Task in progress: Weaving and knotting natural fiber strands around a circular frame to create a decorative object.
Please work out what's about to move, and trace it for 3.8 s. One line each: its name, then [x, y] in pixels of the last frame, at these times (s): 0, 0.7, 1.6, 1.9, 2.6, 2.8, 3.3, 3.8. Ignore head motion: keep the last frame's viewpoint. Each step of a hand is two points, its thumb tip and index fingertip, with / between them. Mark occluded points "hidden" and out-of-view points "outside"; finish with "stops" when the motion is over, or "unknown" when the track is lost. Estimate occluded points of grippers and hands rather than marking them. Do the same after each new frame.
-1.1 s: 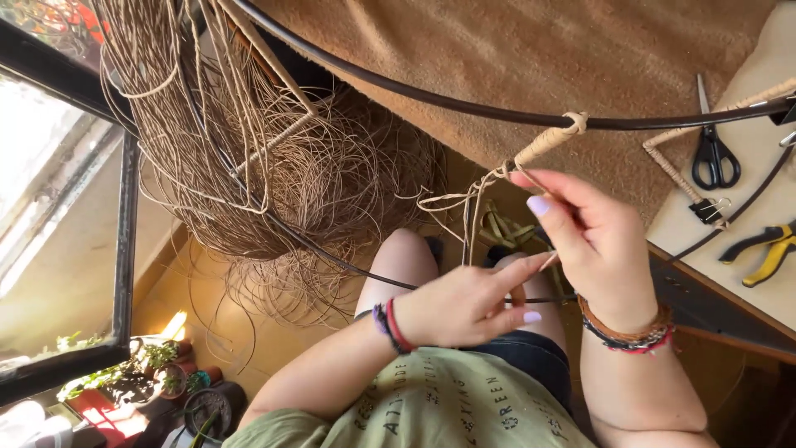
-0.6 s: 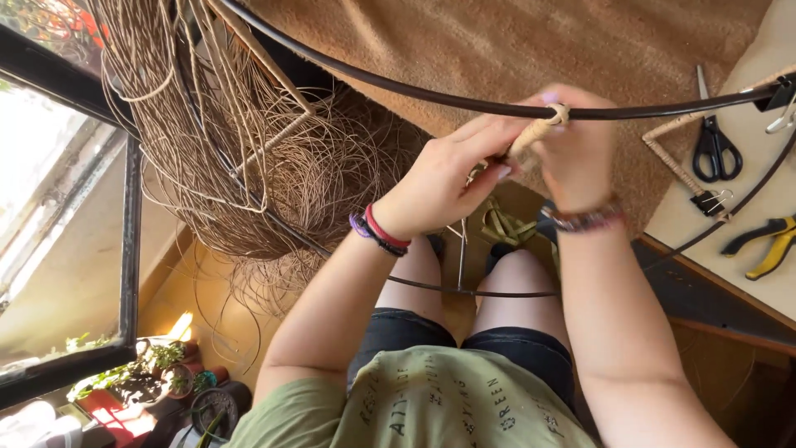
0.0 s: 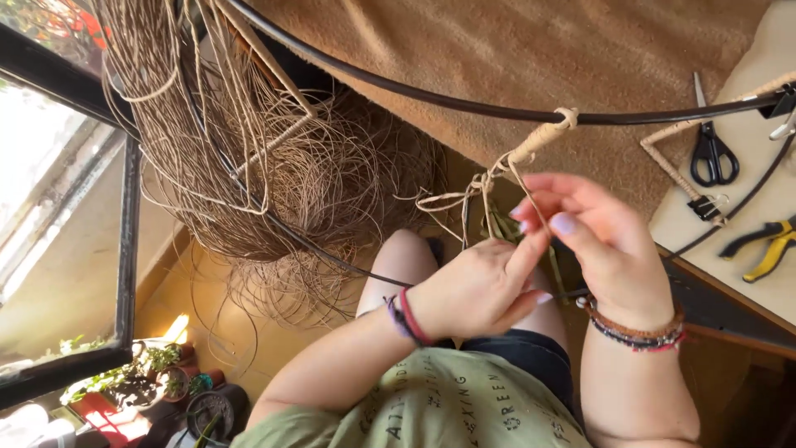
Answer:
black binder clip: [779, 102] [779, 102] [779, 102] [779, 102] outside outside [578, 170] [517, 155]
tan fiber strand: [529, 197] [519, 153] [525, 181] [520, 149] [514, 153] [510, 149] [507, 149] hidden
left hand: [533, 299]/[549, 232] [509, 175]/[538, 139] [509, 198]/[504, 143] [494, 169]/[532, 132] [515, 159]/[491, 156] [511, 158]/[493, 152] [516, 162]/[507, 140] [500, 168]/[517, 120]
right hand: [556, 223]/[531, 185] [507, 118]/[509, 113] [556, 188]/[555, 177] [539, 127]/[543, 129] outside/[775, 75] [774, 146]/[747, 91] [575, 193]/[579, 173] [528, 171]/[536, 143]

